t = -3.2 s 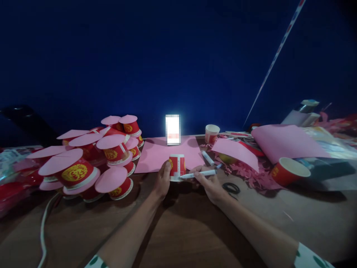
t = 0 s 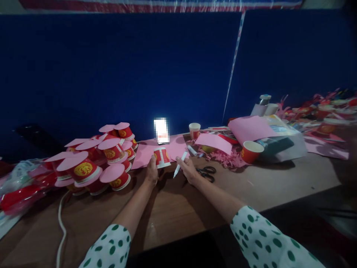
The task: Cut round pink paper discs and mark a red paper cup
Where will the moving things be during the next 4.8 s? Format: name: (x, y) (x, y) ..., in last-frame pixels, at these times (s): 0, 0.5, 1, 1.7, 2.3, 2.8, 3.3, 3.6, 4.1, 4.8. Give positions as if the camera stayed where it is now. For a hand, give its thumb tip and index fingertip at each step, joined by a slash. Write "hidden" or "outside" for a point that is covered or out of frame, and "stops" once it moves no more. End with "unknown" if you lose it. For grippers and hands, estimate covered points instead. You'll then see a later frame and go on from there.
right hand: (177, 156)/(181, 167) (173, 159)/(177, 168) (178, 156)/(177, 166) (177, 159)/(174, 159) stops

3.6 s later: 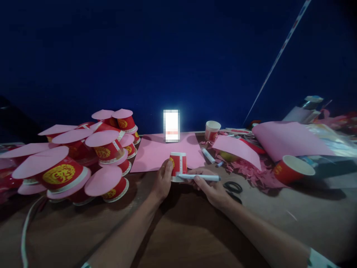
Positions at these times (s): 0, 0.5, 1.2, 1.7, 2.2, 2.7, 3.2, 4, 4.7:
right hand: (195, 177)/(189, 175) (199, 175)/(193, 172) (198, 174)/(191, 172) (199, 172)/(192, 171) (198, 172)/(192, 173) (199, 172)/(192, 171) (199, 172)/(193, 172) (200, 171)/(194, 172) (198, 174)/(193, 176)

